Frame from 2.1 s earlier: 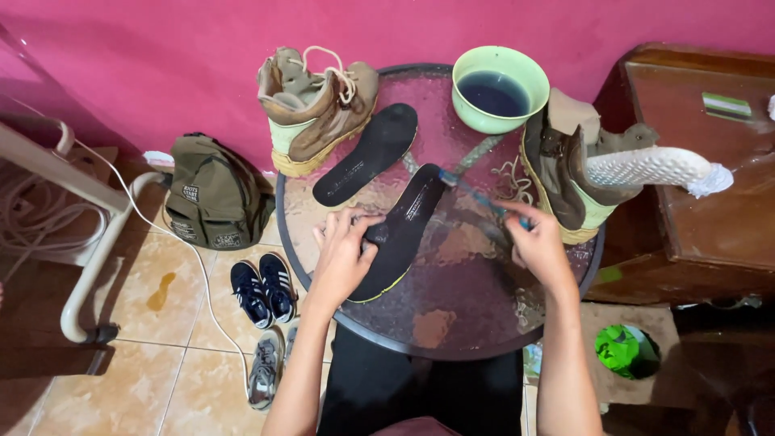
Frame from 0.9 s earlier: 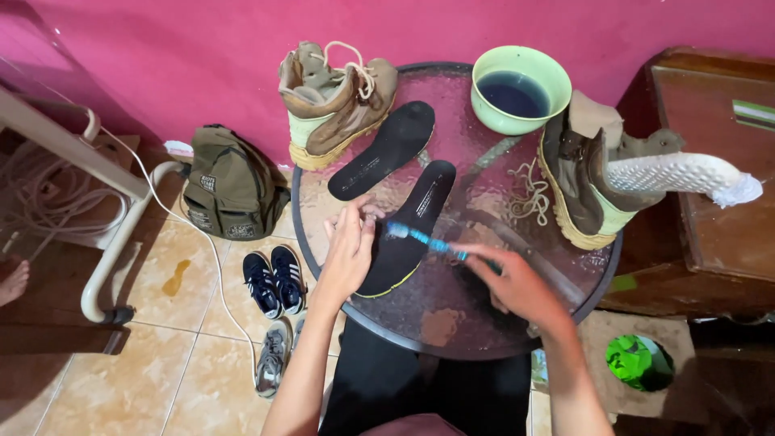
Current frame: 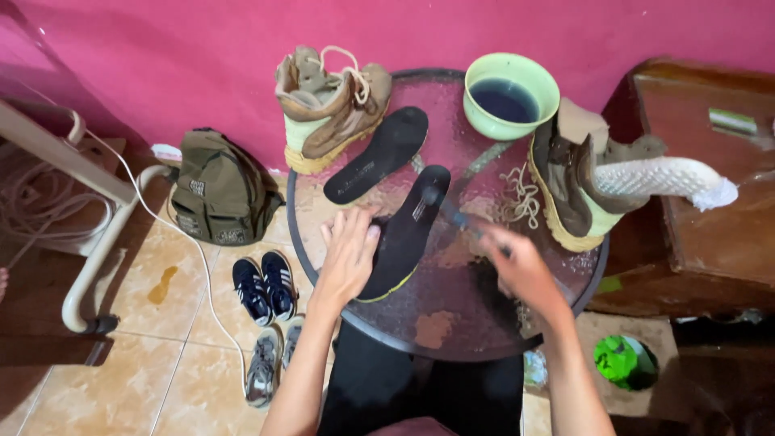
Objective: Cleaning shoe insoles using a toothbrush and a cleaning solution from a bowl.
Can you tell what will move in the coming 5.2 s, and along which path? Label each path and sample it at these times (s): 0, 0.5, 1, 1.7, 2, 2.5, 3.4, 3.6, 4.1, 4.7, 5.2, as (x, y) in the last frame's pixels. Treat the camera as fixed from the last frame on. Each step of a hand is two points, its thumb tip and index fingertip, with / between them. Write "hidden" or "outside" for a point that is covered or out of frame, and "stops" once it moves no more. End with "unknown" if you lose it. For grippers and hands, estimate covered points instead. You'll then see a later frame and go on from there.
blue toothbrush: (465, 222) (444, 238) (450, 251) (481, 216) (484, 211) (461, 213) (424, 265) (421, 261) (415, 282) (430, 266) (420, 290)
left hand: (373, 229)/(383, 212) (366, 226)/(382, 196) (387, 235)/(396, 209) (393, 233)/(398, 221) (400, 240)/(399, 228) (395, 232)/(401, 221) (356, 222)/(393, 191) (348, 219)/(387, 190) (339, 216)/(383, 188) (344, 215)/(396, 203) (349, 215)/(397, 209)
right hand: (480, 239)/(470, 226) (460, 264)/(451, 243) (491, 245)/(474, 237) (502, 234)/(488, 222) (502, 233)/(493, 219) (476, 244)/(463, 235) (441, 290)/(425, 271) (441, 279)/(426, 261) (436, 296)/(422, 282) (454, 285)/(444, 270) (453, 309)/(437, 295)

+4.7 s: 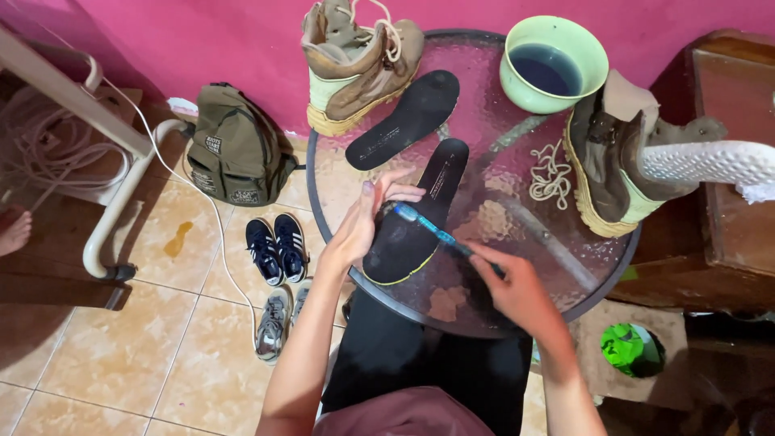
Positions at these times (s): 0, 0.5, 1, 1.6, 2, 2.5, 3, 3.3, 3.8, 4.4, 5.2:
blue toothbrush: (447, 239) (435, 262) (450, 258) (430, 276) (453, 258) (474, 256) (476, 241) (498, 207) (493, 181) (498, 186) (493, 222)
left hand: (363, 180)/(416, 171) (369, 180)/(417, 177) (372, 180)/(418, 183) (381, 178)/(419, 189) (399, 182)/(421, 191) (410, 189)/(425, 189) (397, 183)/(427, 185) (419, 206)/(426, 190) (418, 219)/(418, 200) (419, 219)/(420, 200) (418, 219)/(415, 189)
right hand: (470, 258)/(460, 243) (468, 283)/(452, 268) (485, 280)/(473, 273) (457, 294)/(440, 275) (482, 280)/(468, 268) (479, 299)/(460, 285) (505, 272)/(496, 258) (515, 234)/(504, 224) (508, 204)/(498, 186) (514, 210)/(506, 191) (519, 247)/(504, 238)

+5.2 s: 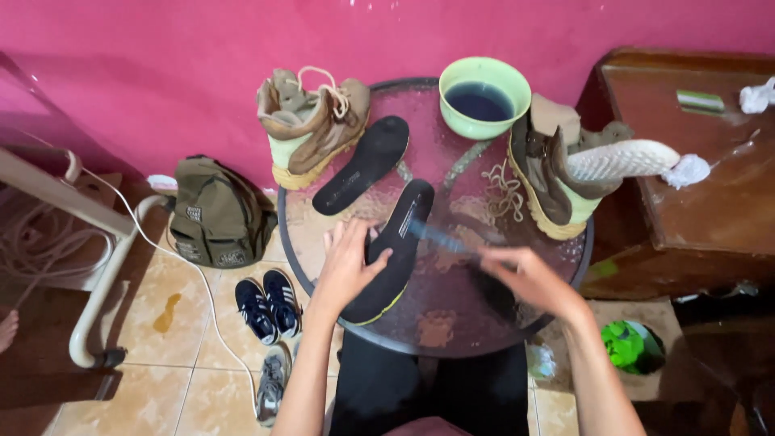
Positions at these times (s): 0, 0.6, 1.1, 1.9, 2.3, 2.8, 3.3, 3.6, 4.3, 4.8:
blue toothbrush: (458, 246) (453, 253) (441, 244) (489, 188) (485, 118) (487, 119) (488, 123) (494, 128) (451, 209) (445, 198)
black insole with yellow underside: (391, 254) (391, 255) (391, 255) (394, 254) (404, 232) (398, 236) stops
left hand: (389, 254)/(381, 227) (382, 252)/(385, 232) (380, 254)/(380, 232) (400, 260)/(384, 246) (399, 266)/(400, 249) (372, 232)/(379, 219) (380, 236)/(375, 228) (389, 246)/(379, 228) (387, 245)/(390, 231) (388, 245)/(389, 230)
right hand: (485, 264)/(471, 258) (482, 260)/(467, 258) (460, 254)/(445, 241) (499, 212)/(491, 199) (486, 117)/(489, 123) (494, 116)/(490, 121) (502, 150)/(496, 132) (510, 155)/(502, 134) (459, 214)/(457, 203) (458, 210)/(454, 199)

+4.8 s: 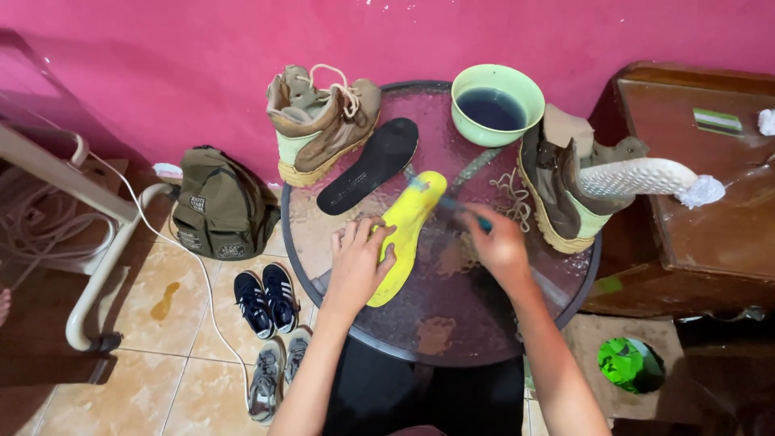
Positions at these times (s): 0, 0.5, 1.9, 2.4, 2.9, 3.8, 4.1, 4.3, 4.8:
blue toothbrush: (451, 203) (450, 200) (447, 258) (446, 259) (466, 224) (461, 203) (449, 205) (455, 188) (443, 205)
left hand: (390, 248)/(393, 233) (392, 247)/(394, 232) (403, 255)/(387, 228) (404, 259)/(382, 225) (404, 257)/(382, 223) (405, 255)/(412, 231) stops
right hand: (463, 217)/(460, 205) (463, 219)/(464, 209) (471, 269)/(459, 257) (470, 269)/(458, 260) (483, 241)/(475, 230) (470, 220)/(468, 207) (461, 225)/(459, 219) (475, 207)/(467, 194) (459, 227)/(458, 214)

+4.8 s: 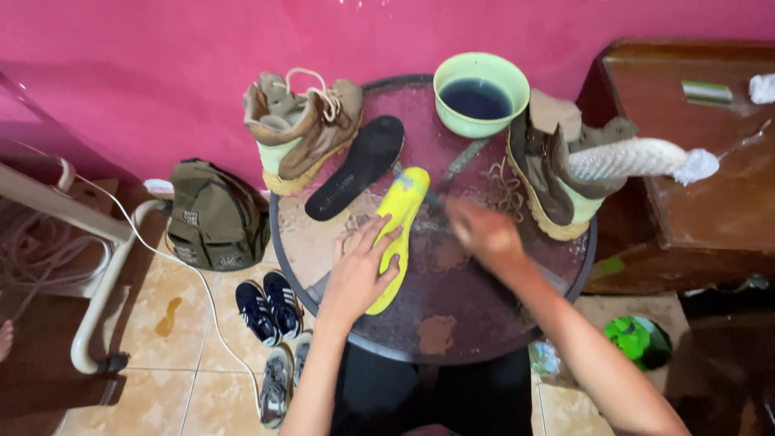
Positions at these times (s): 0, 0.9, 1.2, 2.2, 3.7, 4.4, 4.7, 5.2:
blue toothbrush: (434, 201) (445, 195) (438, 212) (443, 184) (407, 275) (411, 240) (406, 250) (414, 264)
left hand: (397, 259)/(401, 234) (396, 258)/(399, 232) (395, 259)/(398, 234) (395, 259)/(398, 234) (330, 229)/(350, 209) (343, 174)/(379, 198) (388, 218)/(386, 206) (389, 219)/(388, 210)
right hand: (451, 222)/(449, 209) (457, 225)/(460, 219) (458, 236)/(460, 230) (457, 205)/(452, 189) (430, 287)/(420, 281) (434, 257)/(429, 252) (426, 271)/(419, 261) (438, 279)/(430, 272)

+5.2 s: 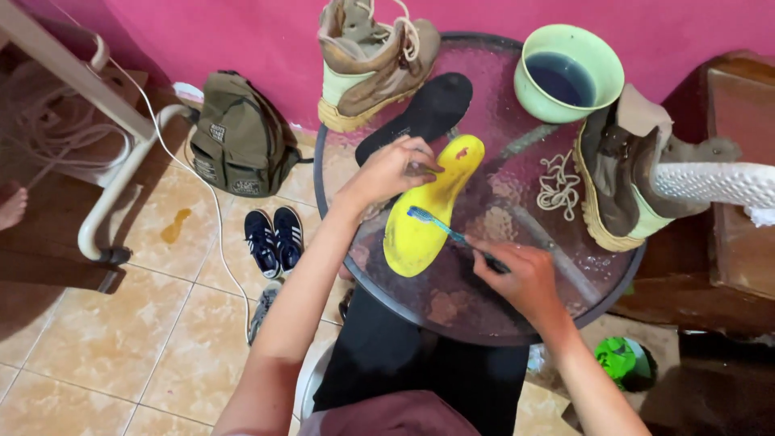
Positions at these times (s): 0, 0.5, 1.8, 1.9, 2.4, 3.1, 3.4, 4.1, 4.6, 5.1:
blue toothbrush: (455, 235) (459, 252) (468, 258) (474, 248) (488, 220) (574, 142) (575, 99) (578, 84) (580, 111) (495, 176)
left hand: (438, 183)/(438, 174) (436, 179)/(436, 174) (435, 181)/(435, 172) (434, 181)/(433, 170) (432, 178)/(435, 174) (428, 176)/(436, 164) (427, 175)/(435, 163) (429, 176)/(437, 163) (430, 175)/(440, 162) (417, 139)/(432, 131)
right hand: (475, 255)/(471, 247) (481, 273)/(475, 269) (489, 287)/(489, 274) (494, 280)/(496, 270) (502, 243)/(509, 231) (570, 171)/(576, 150) (579, 100)/(576, 100) (586, 85)/(576, 85) (581, 139)/(585, 112) (518, 186)/(508, 173)

